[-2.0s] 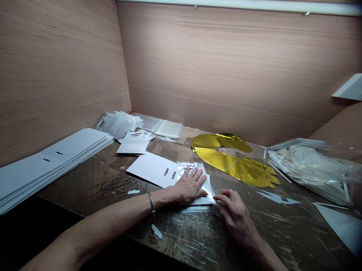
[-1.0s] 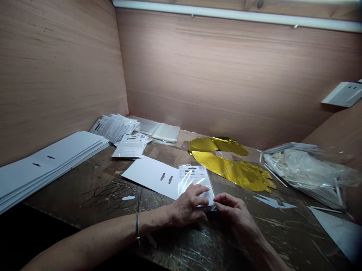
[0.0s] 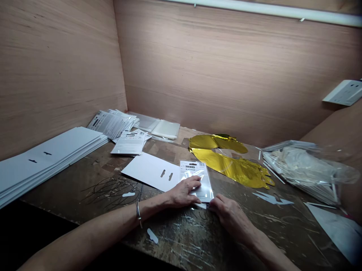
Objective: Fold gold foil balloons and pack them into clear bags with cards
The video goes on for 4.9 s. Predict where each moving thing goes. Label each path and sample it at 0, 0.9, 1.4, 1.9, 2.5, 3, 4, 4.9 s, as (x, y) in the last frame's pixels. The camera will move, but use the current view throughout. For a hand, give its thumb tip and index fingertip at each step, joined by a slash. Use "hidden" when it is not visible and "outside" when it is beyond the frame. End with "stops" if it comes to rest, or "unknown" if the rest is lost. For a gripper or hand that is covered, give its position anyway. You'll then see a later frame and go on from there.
clear bag packed with printed card: (196, 182) (196, 183) (195, 183) (195, 182) (196, 184) (170, 166) (129, 138) (129, 138)
gold foil balloon: (232, 165) (232, 165) (232, 165) (232, 165) (232, 165) (232, 165) (229, 161) (255, 157)
left hand: (200, 205)/(203, 192) (196, 198)/(203, 192) (196, 198)/(204, 191) (195, 208)/(194, 203) (183, 193)/(183, 194) unknown
right hand: (215, 205)/(211, 212) (214, 207)/(211, 210) (213, 214)/(209, 218) (252, 204)/(246, 191) (212, 196)/(211, 192) (201, 179)/(199, 174) (194, 148)/(195, 151) unknown

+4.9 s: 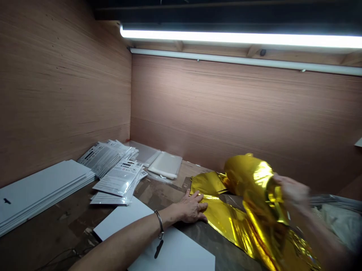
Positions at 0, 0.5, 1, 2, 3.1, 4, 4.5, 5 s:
gold foil balloon: (297, 242) (358, 258) (220, 270) (238, 229) (155, 264) outside (198, 238) (189, 215)
left hand: (211, 221)/(208, 210) (215, 195)/(218, 203) (178, 206)/(177, 218) (215, 226)/(209, 217) (153, 199)/(157, 198) (148, 212)/(155, 205) (150, 267)/(162, 232) (151, 224)/(153, 220)

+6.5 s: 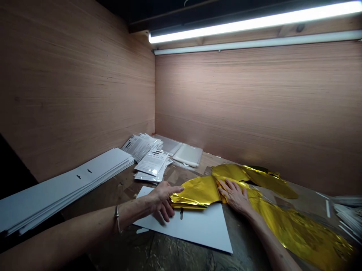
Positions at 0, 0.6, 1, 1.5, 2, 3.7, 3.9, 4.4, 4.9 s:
gold foil balloon: (201, 192) (204, 193) (203, 196) (202, 234) (218, 210) (216, 203) (218, 201) (206, 229) (210, 225)
left hand: (182, 188)/(174, 192) (175, 202)/(172, 191) (178, 202)/(175, 190) (218, 210)/(221, 217) (210, 194)/(208, 205) unknown
right hand: (223, 194)/(217, 189) (223, 193)/(217, 189) (209, 204)/(211, 181) outside/(190, 250) (232, 197)/(238, 215) (230, 178)/(229, 179) (227, 174)/(228, 177) outside/(195, 266) (216, 232)/(223, 236)

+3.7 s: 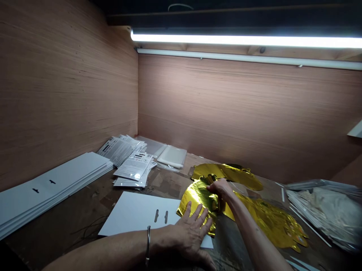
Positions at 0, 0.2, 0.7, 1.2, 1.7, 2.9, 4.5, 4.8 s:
gold foil balloon: (199, 202) (200, 200) (189, 230) (193, 224) (197, 223) (187, 229) (200, 239) (204, 248)
white folding card with hang holes: (161, 217) (161, 217) (161, 217) (161, 217) (161, 217) (161, 217) (179, 244) (184, 240)
clear bag packed with printed card: (131, 182) (131, 182) (131, 182) (131, 182) (131, 182) (131, 182) (143, 194) (139, 182)
right hand: (210, 177)/(210, 177) (208, 173)/(209, 176) outside/(179, 269) (199, 230)/(205, 233) (216, 224)/(213, 221) (194, 230)/(195, 237) (201, 224)/(207, 230) (204, 228)/(210, 235)

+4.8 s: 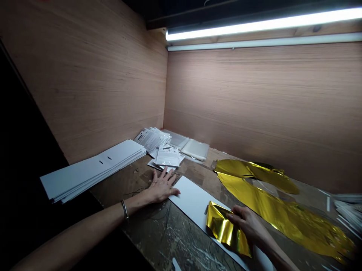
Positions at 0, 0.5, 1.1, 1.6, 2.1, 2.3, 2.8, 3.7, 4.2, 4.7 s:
gold foil balloon: (227, 229) (227, 228) (228, 226) (236, 238) hidden hidden hidden hidden hidden hidden
white folding card with hang holes: (210, 215) (211, 218) (213, 219) (209, 206) (234, 229) (232, 230) (231, 232) (244, 213) (244, 208) (247, 209)
left hand: (180, 189)/(176, 175) (189, 193)/(180, 187) (189, 182)/(194, 188) (201, 194)/(204, 198) (225, 247)/(228, 219) outside/(234, 227) (227, 230)/(222, 207) (243, 215)/(246, 203) (237, 213)/(240, 210) (242, 220)/(243, 211)
right hand: (227, 212)/(233, 220) (229, 213)/(233, 221) (231, 213)/(235, 221) (240, 223)/(246, 232) unknown

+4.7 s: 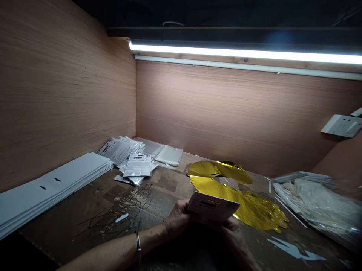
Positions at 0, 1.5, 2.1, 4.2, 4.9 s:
white folding card with hang holes: (211, 209) (187, 184) (204, 188) hidden (210, 195)
empty clear plastic bag: (169, 155) (169, 155) (169, 155) (173, 155) (185, 199)
left hand: (205, 221)/(208, 212) (186, 188)/(186, 186) (199, 192)/(203, 193) (174, 158)/(172, 154) (182, 190)/(176, 178)
right hand: (211, 223)/(208, 216) (206, 205)/(206, 200) (210, 208)/(215, 213) unknown

